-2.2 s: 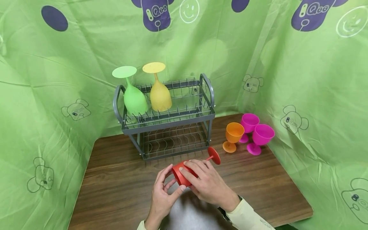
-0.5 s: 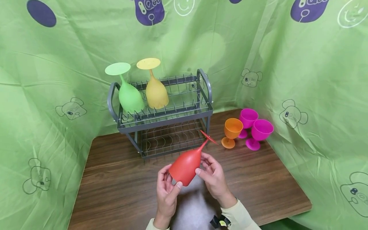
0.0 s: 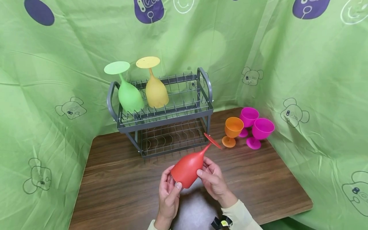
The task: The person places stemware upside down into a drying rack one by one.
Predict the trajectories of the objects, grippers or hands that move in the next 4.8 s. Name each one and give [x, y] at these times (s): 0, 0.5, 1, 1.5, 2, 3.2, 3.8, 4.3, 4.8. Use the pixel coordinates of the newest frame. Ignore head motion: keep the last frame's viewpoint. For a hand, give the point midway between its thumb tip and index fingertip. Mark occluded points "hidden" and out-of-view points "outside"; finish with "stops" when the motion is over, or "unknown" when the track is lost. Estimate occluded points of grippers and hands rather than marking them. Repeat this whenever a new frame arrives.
red plastic goblet: [190, 167] [189, 161] [199, 132] [198, 95] [188, 78] [183, 86] stops
left hand: [176, 175] [172, 172] [159, 171] [147, 168] [132, 151] [130, 142] [130, 142] [130, 142] [131, 149]
right hand: [195, 166] [194, 159] [204, 131] [201, 91] [188, 72] [182, 82] [183, 79] [207, 80] [232, 104]

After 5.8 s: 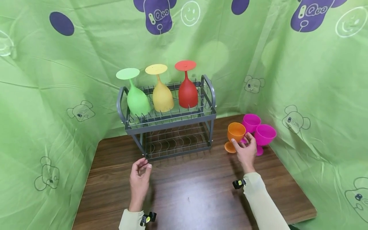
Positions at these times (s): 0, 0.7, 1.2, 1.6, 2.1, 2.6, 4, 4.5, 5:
orange plastic goblet: [235, 135] [234, 133] [229, 134] [222, 138] [207, 147] [190, 160] [184, 165] stops
left hand: [146, 163] [153, 170] [154, 170] [156, 172] [163, 173] [173, 172] [174, 174] stops
right hand: [241, 137] [237, 135] [234, 136] [228, 143] [212, 154] [194, 166] [188, 175] [194, 166] [189, 166]

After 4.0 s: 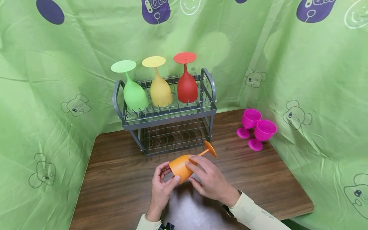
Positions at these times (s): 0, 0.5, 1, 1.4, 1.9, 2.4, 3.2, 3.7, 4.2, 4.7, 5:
orange plastic goblet: [184, 166] [182, 163] [184, 165] [186, 166] [185, 164] [176, 154] [158, 143] [152, 135] [150, 141] stops
left hand: [173, 171] [168, 171] [170, 173] [172, 173] [168, 170] [141, 155] [130, 142] [130, 138] stops
right hand: [187, 172] [193, 164] [188, 164] [188, 165] [186, 162] [176, 154] [155, 142] [149, 134] [148, 142] stops

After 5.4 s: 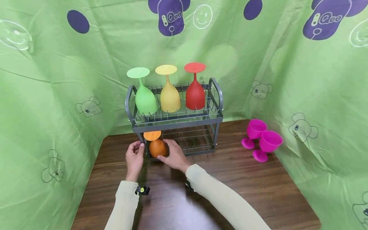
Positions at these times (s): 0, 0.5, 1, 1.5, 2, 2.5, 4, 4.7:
magenta plastic goblet: [269, 144] [269, 144] [269, 144] [269, 144] [269, 144] [269, 143] [230, 155] [210, 162]
left hand: [139, 144] [145, 155] [159, 166] [166, 175] [174, 180] [177, 182] [177, 181] [181, 175]
right hand: [159, 148] [187, 150] [220, 146] [260, 144] [276, 146] [273, 142] [230, 156] [210, 164]

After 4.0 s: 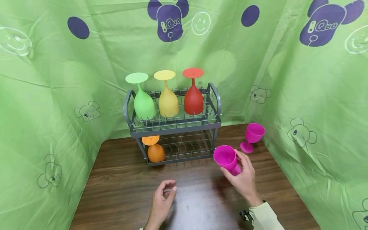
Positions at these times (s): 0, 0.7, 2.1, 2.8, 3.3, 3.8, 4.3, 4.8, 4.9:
magenta plastic goblet: [228, 160] [208, 167] [193, 180] [190, 172] [188, 171] [187, 174] [183, 167] [182, 156] [182, 155]
left hand: [174, 186] [178, 180] [187, 181] [178, 178] [175, 179] [174, 180] [161, 173] [143, 162] [140, 160]
right hand: [228, 161] [208, 169] [191, 187] [202, 173] [198, 170] [193, 173] [188, 167] [184, 156] [183, 154]

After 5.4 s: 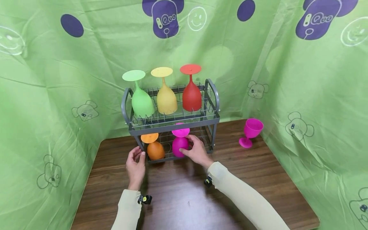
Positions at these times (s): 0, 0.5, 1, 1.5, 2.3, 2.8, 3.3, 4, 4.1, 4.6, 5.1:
magenta plastic goblet: [252, 130] [252, 130] [252, 130] [252, 130] [252, 130] [252, 130] [252, 130] [252, 130] [252, 130] [251, 131] [234, 140]
left hand: [139, 151] [139, 148] [138, 148] [139, 148] [140, 157] [150, 168] [157, 176] [163, 182] stops
right hand: [180, 144] [178, 142] [177, 141] [176, 144] [196, 144] [224, 139] [250, 134] [255, 131] [255, 131] [253, 132] [238, 141]

